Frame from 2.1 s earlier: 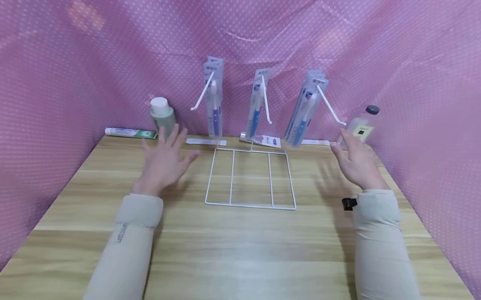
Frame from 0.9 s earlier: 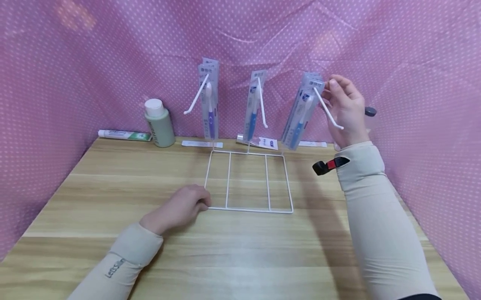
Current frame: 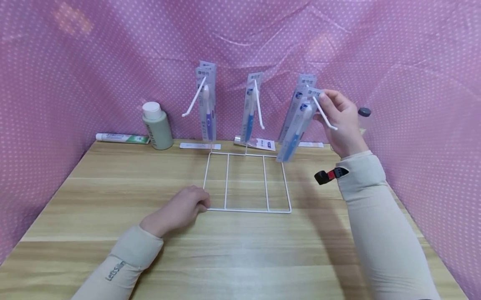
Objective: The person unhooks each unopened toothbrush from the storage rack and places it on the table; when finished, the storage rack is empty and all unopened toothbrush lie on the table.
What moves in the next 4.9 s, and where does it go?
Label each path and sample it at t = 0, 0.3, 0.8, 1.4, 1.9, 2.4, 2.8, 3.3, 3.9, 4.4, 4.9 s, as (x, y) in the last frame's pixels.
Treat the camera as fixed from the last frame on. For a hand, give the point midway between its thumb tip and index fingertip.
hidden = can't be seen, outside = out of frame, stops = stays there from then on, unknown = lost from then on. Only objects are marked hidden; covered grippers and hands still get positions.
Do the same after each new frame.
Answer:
packaged blue toothbrush: (298, 127) (305, 140) (316, 166) (328, 169) (340, 180) (327, 189) (320, 193) (319, 195) (316, 198) stops
left hand: (203, 209) (203, 209) (203, 209) (203, 209) (203, 209) (203, 209) (203, 209) (203, 195) stops
right hand: (313, 95) (319, 107) (330, 124) (350, 126) (349, 139) (322, 153) (313, 162) (313, 166) (313, 159) (328, 92) (320, 74)

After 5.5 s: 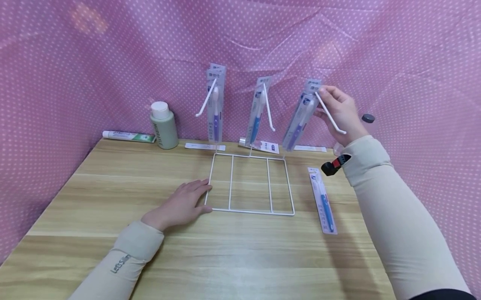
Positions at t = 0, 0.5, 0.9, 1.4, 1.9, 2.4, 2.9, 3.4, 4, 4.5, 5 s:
packaged purple toothbrush: (302, 118) (312, 137) (319, 148) (326, 170) (339, 171) (361, 180) (358, 191) (344, 195) (338, 201) stops
right hand: (313, 91) (321, 107) (330, 118) (340, 132) (353, 126) (363, 131) (349, 152) (335, 162) (325, 171) (327, 168) (330, 99)

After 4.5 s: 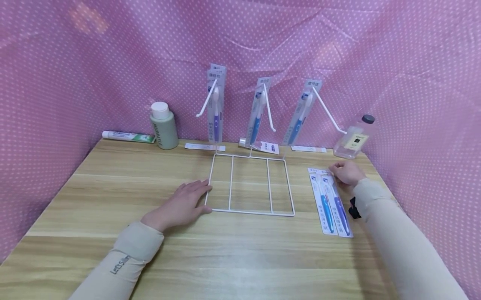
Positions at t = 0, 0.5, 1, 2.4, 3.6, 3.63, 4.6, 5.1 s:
packaged blue toothbrush: (302, 114) (302, 114) (302, 114) (318, 163) (363, 173) (367, 173) (380, 186) (355, 196)
right hand: (327, 169) (330, 99) (323, 75) (335, 127) (380, 128) (383, 128) (381, 150) (348, 164)

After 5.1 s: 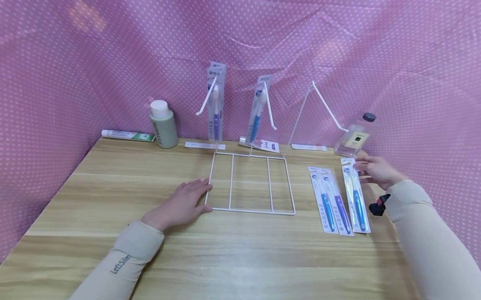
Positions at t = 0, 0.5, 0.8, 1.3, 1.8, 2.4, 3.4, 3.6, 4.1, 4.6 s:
packaged blue toothbrush: (258, 111) (258, 111) (258, 111) (258, 111) (258, 111) (258, 111) (256, 119) (258, 129) (263, 155) (265, 168)
right hand: (348, 162) (339, 171) (338, 173) (339, 173) (325, 148) (279, 89) (264, 85) (264, 92) (270, 117) (272, 130)

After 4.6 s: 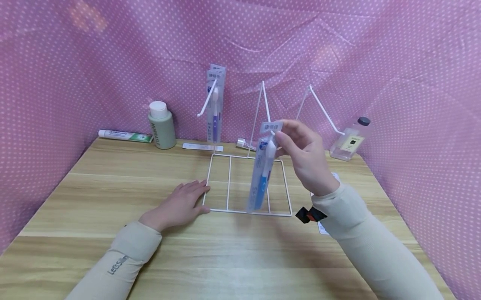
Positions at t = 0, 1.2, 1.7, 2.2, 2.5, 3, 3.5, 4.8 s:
packaged blue toothbrush: (263, 169) (329, 199) (371, 203) (366, 200) (362, 201) (358, 206) stops
right hand: (271, 132) (327, 154) (358, 162) (355, 164) (353, 170) (346, 175) (344, 176) (281, 202)

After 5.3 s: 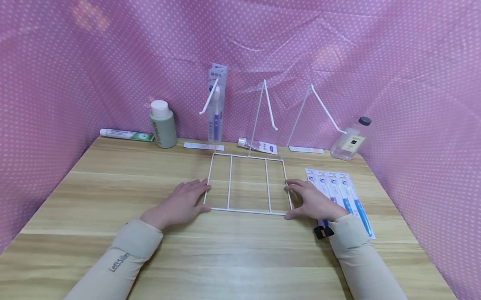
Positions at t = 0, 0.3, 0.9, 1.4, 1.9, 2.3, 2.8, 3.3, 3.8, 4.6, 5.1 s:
packaged purple toothbrush: (216, 107) (216, 107) (216, 107) (216, 107) (219, 110) (216, 124) (202, 147) (185, 145) (166, 158) (165, 183) (187, 185)
left hand: (207, 196) (208, 196) (199, 114) (205, 69) (211, 74) (205, 84) (197, 101) (177, 89) (169, 110) (166, 143) (176, 152)

